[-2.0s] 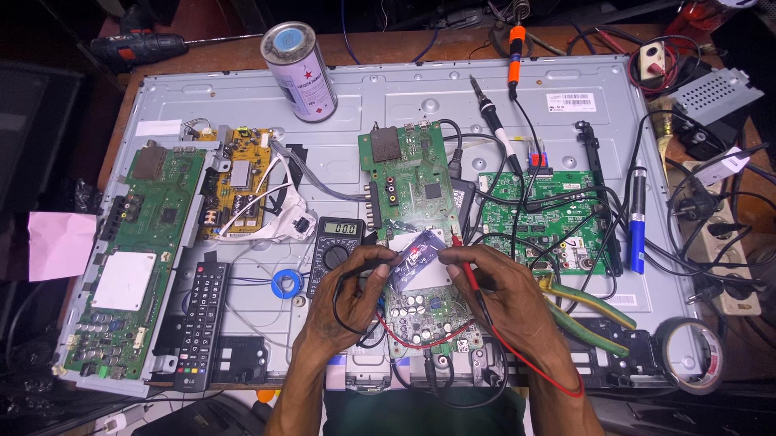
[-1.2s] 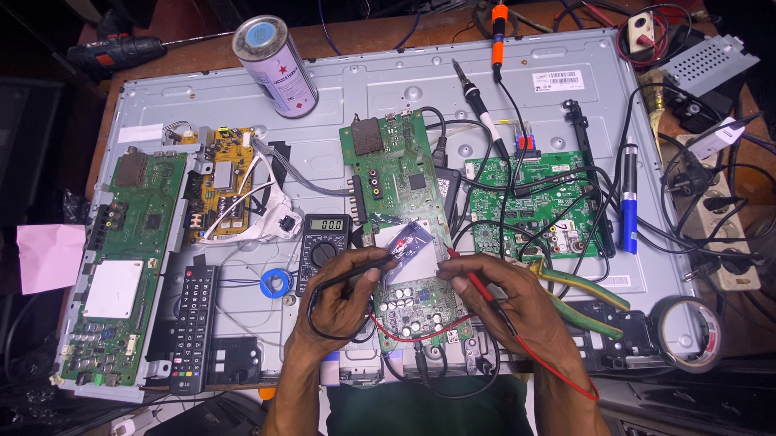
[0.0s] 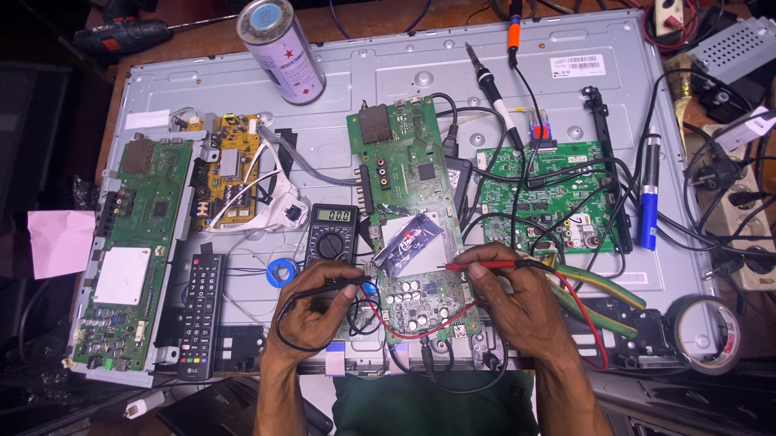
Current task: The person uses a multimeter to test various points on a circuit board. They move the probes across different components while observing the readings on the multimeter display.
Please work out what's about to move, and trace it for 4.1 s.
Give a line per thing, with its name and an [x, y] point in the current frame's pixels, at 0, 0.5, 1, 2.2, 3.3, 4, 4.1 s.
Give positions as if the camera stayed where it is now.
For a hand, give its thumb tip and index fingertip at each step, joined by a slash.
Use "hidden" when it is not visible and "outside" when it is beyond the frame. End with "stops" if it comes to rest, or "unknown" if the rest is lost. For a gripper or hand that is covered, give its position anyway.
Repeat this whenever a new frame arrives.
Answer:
red multimeter probe: [487, 265] [482, 260] [481, 258] [496, 274] [466, 255] [461, 257] [457, 258]
black multimeter probe: [339, 285] [334, 251] [339, 245] stops
left hand: [352, 287]/[358, 275] [352, 250]/[358, 237] [358, 242]/[365, 232] stops
right hand: [476, 266]/[458, 268] [469, 262]/[453, 263] [464, 260]/[450, 261] [477, 275]/[465, 279] [446, 257]/[434, 241] [445, 268]/[444, 271] [439, 268]/[438, 269]

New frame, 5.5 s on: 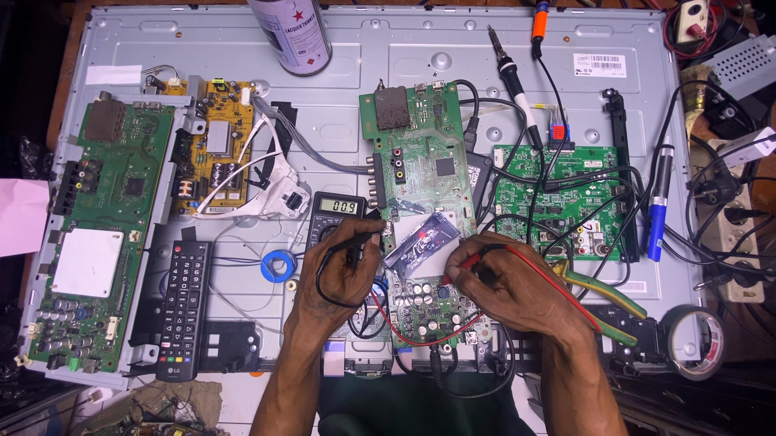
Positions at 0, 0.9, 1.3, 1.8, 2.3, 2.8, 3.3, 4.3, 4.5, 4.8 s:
red multimeter probe: [469, 263] [467, 261] [466, 250] [463, 249] [468, 249] [465, 256] [379, 247] [341, 221] [348, 218] [352, 226]
black multimeter probe: [355, 241] [355, 241] [355, 247] [371, 263] [386, 269] [385, 308] [352, 325] [350, 322] stops
left hand: [373, 237]/[385, 229] [372, 236]/[384, 230] [376, 242]/[387, 231] [384, 246]/[394, 232] [391, 263]/[396, 236] [392, 291]/[398, 262] [365, 298]/[371, 266] [352, 304]/[357, 272] stops
right hand: [453, 273]/[454, 273] [456, 274]/[455, 272] [452, 261]/[448, 256] [452, 262]/[449, 262] [455, 263]/[452, 263] [449, 264]/[443, 256] [380, 255]/[349, 245] [354, 234]/[344, 230] [357, 229]/[347, 227] [353, 238]/[359, 240]

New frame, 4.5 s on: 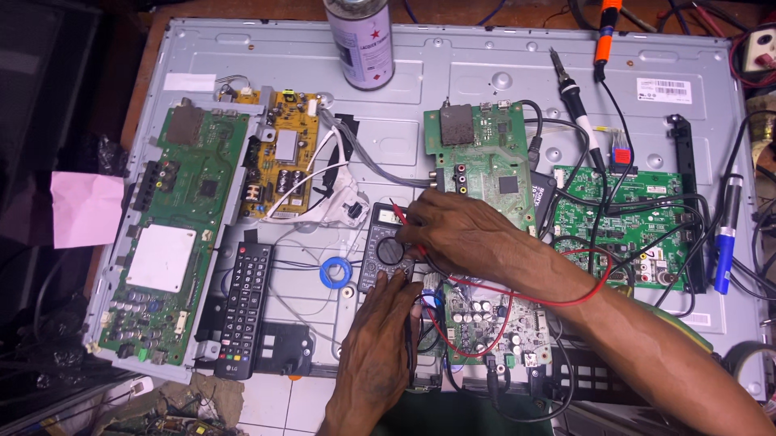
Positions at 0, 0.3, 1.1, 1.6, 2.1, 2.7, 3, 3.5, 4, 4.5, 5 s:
red multimeter probe: [410, 230] [413, 238] [392, 238] [388, 239] [394, 235] [390, 232] [388, 230] [391, 229] [391, 232] [390, 235] [519, 235]
right hand: [418, 242]/[409, 239] [414, 250]/[419, 253] [402, 251]/[394, 246] [398, 257]/[388, 256] [403, 248]/[402, 249] [387, 251]/[402, 251] [395, 251]/[386, 243] [400, 259]/[393, 249] [398, 256]/[384, 239] [403, 262]/[384, 247] [490, 232]/[461, 224]

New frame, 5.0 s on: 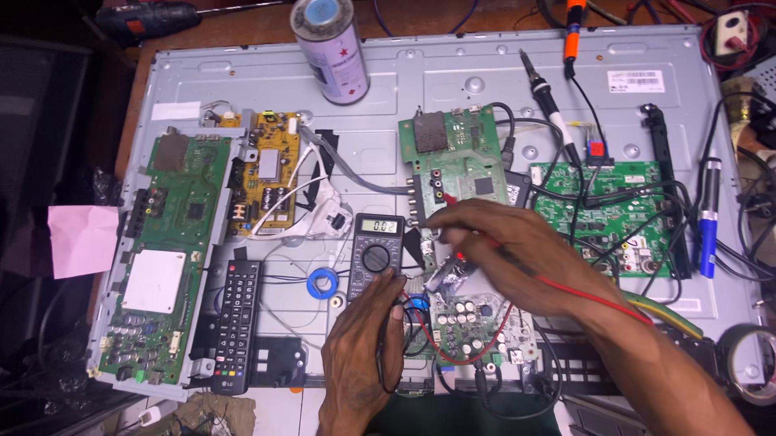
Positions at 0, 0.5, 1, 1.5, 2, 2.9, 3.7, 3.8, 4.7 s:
red multimeter probe: [483, 235] [562, 260] [559, 266] [531, 274] [510, 276] [509, 277] [512, 273] [513, 273] [525, 263]
black multimeter probe: [383, 332] [426, 287] [414, 279] [416, 280] [415, 282] [415, 281] [414, 281] [414, 281] [432, 310]
small shiny blue plastic packet: [451, 274] [451, 274] [451, 274] [451, 274] [451, 274] [451, 274] [451, 274] [451, 274] [465, 265]
left hand: [395, 312]/[401, 279] [440, 282]/[441, 256] [426, 282]/[423, 255] [427, 280]/[425, 252] [425, 282]/[425, 254] [425, 280]/[425, 252] [426, 281]/[424, 254] [426, 281]/[424, 254] [450, 294]/[452, 271]
right hand: [453, 234]/[428, 228] [540, 264]/[528, 235] [540, 273]/[524, 264] [511, 286]/[500, 280] [494, 295]/[494, 290] [493, 298]/[501, 301] [495, 295]/[497, 292] [496, 294]/[495, 288] [507, 275]/[503, 277]

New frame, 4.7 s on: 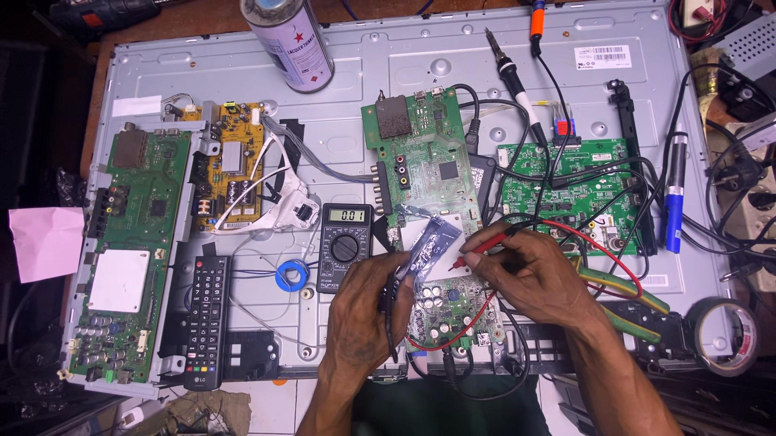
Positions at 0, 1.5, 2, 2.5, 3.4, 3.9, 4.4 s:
red multimeter probe: [485, 246] [479, 231] [479, 244] [518, 247] [491, 259] [486, 260] [479, 263]
black multimeter probe: [390, 297] [383, 297] [397, 306] [400, 303] [375, 274] stops
small shiny blue plastic packet: [428, 251] [436, 264] [431, 264] [434, 252] stops
left hand: [408, 280]/[409, 256] [421, 299]/[411, 268] [415, 289]/[421, 266] [407, 284]/[417, 262] [386, 271]/[372, 227] [393, 267]/[393, 232] [392, 268]/[394, 240]
right hand: [467, 258]/[464, 261] [453, 243]/[451, 222] [445, 246]/[454, 236] [497, 234]/[493, 228] [473, 274]/[471, 270] [469, 277]/[465, 272] [461, 279]/[460, 272]

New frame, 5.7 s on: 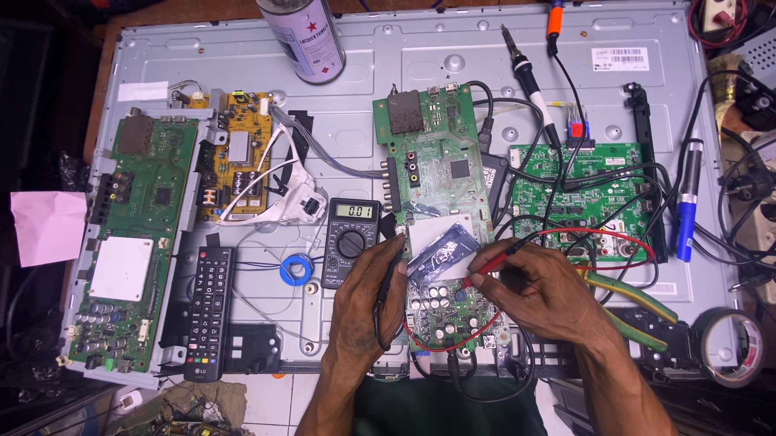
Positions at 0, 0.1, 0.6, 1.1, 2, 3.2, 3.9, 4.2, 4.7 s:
red multimeter probe: [492, 263] [492, 263] [488, 263] [489, 261] [492, 260] [493, 386] [464, 374] stops
black multimeter probe: [388, 276] [388, 276] [390, 270] [388, 282] [415, 333] [398, 350] [403, 372] stops
left hand: [401, 269]/[404, 238] [401, 268]/[402, 237] [400, 268]/[401, 239] [401, 276]/[403, 247] [446, 295]/[443, 289] [438, 332]/[435, 304] [436, 354]/[442, 336] [440, 353]/[449, 335] [433, 348]/[450, 334]
right hand: [474, 281]/[474, 276] [474, 279]/[473, 276] [467, 281]/[467, 272] [471, 279]/[471, 274] [475, 277]/[472, 270] [464, 394]/[471, 372] [443, 383]/[456, 355] [444, 382]/[463, 364] [445, 377]/[457, 349]

